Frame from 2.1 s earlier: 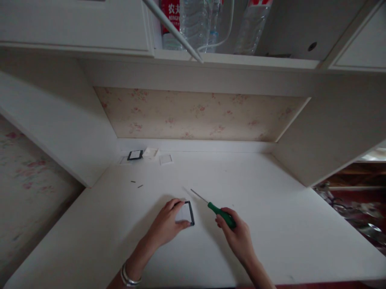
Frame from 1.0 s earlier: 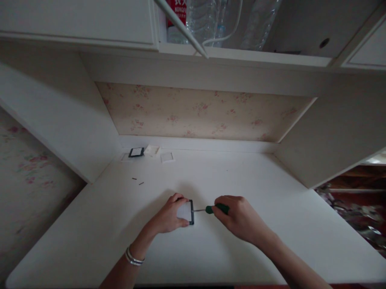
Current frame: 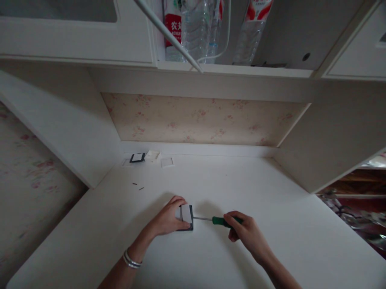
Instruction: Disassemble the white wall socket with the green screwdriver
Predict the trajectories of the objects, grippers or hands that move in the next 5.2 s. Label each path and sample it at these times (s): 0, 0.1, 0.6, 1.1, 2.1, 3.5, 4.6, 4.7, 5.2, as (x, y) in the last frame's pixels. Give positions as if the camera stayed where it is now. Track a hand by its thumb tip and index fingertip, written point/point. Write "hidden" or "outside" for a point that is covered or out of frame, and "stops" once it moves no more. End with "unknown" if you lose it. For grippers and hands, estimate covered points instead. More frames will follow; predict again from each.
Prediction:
green screwdriver: (216, 220) (217, 221) (216, 225) (216, 224) (201, 209) (212, 206) (179, 196) (173, 194) (168, 201)
white switch cover plate: (186, 214) (184, 207) (167, 177) (171, 166) (167, 167) stops
white switch cover plate: (179, 214) (178, 217) (178, 217) (178, 217) (178, 216) (162, 169) stops
left hand: (188, 228)/(189, 205) (186, 218)/(185, 199) (173, 181)/(173, 173) (174, 169)/(175, 164) (179, 234)/(184, 209) (173, 201)/(174, 191) (175, 235)/(176, 204) (175, 237)/(176, 204) (175, 236)/(177, 207)
right hand: (225, 213)/(223, 220) (226, 215)/(223, 221) (227, 221)/(223, 227) (226, 220)/(223, 228) (206, 203)/(207, 212) (220, 200)/(223, 196) (170, 197)/(177, 193) (164, 193)/(177, 191) (168, 204)/(169, 198)

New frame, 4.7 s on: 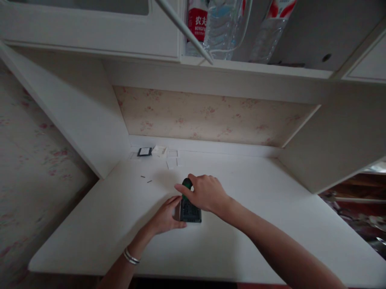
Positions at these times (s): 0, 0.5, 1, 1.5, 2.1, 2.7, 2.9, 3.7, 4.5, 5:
green screwdriver: (187, 186) (183, 192) (166, 183) (157, 163) (182, 169) (192, 189) (193, 189) (192, 190) (182, 193) (183, 197)
right hand: (180, 185)/(190, 184) (184, 195)/(184, 190) (175, 194)/(186, 184) (156, 172)/(159, 162) (182, 168)/(182, 153) (192, 187)/(194, 175) (191, 188)/(193, 176) (189, 190)/(191, 178) (181, 190)/(177, 186) (180, 199)/(171, 192)

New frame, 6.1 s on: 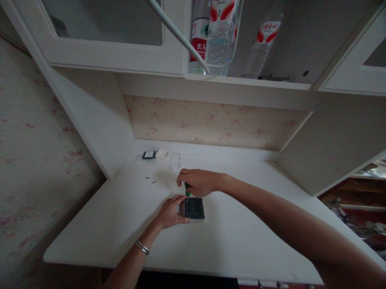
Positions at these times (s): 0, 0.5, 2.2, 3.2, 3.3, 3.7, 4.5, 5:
green screwdriver: (188, 191) (188, 191) (188, 191) (189, 193) (189, 191) (197, 189) (209, 194) (206, 194)
right hand: (185, 190)/(179, 185) (181, 184)/(183, 182) (185, 183)/(184, 182) (186, 184)/(185, 182) (188, 191)/(180, 183) (198, 183)/(196, 183) (210, 187)/(209, 189) (204, 184)/(205, 186)

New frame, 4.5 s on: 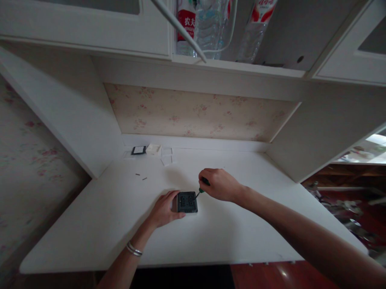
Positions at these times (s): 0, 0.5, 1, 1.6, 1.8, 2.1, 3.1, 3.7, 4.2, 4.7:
right hand: (203, 182)/(202, 183) (196, 179)/(198, 181) (196, 176)/(195, 177) (194, 186)/(188, 180) (196, 180)/(189, 179) (195, 177)/(190, 173) (191, 179)/(191, 170) (196, 186)/(187, 177) (192, 181)/(191, 179) (198, 186)/(188, 178)

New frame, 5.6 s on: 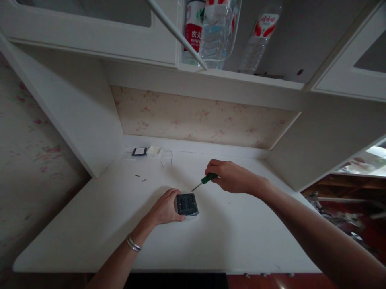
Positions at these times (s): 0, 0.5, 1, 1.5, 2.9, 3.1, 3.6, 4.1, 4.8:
green screwdriver: (206, 180) (204, 191) (195, 194) (193, 196) (182, 191) (183, 192) (214, 198) (204, 210) (208, 214)
dark socket module: (187, 204) (188, 207) (187, 207) (188, 207) (188, 207) (188, 205) (182, 201) (186, 199) (180, 192)
white socket back box: (191, 217) hidden hidden hidden hidden (191, 216) (188, 207) stops
left hand: (183, 219)/(182, 195) (185, 221)/(183, 200) (185, 222)/(182, 199) (184, 222)/(182, 199) (186, 221)/(185, 196) (186, 218)/(185, 193) (179, 216)/(176, 191) (184, 214)/(178, 190) (175, 196)/(173, 188)
right hand: (215, 178)/(207, 180) (210, 189)/(206, 188) (200, 193)/(198, 194) (195, 192)/(197, 195) (183, 194)/(175, 188) (184, 183)/(185, 185) (219, 201)/(218, 196) (205, 209)/(203, 202) (189, 190)/(184, 186)

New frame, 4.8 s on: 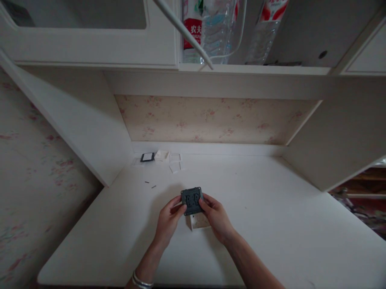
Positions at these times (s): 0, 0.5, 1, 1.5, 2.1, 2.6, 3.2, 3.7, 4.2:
dark socket module: (192, 201) (191, 200) (192, 201) (194, 202) (200, 197) (201, 202) (193, 198) (185, 202) (166, 206)
small metal screw: (178, 205) (179, 206) (179, 208) (180, 203) (186, 195) (177, 175) (174, 173) stops
small metal screw: hidden hidden hidden hidden hidden hidden hidden (193, 193) (188, 187)
left hand: (186, 205)/(183, 196) (185, 204)/(184, 200) (186, 205)/(187, 204) (188, 199)/(187, 200) (193, 193)/(192, 194) (179, 179)/(179, 173) (188, 197)/(189, 197) (181, 199)/(181, 202) (161, 205)/(162, 206)
right hand: (201, 199)/(195, 194) (199, 199)/(197, 195) (198, 201)/(198, 200) (201, 200)/(199, 198) (207, 196)/(206, 195) (209, 199)/(207, 201) (201, 194)/(199, 197) (196, 201)/(190, 200) (186, 181)/(186, 183)

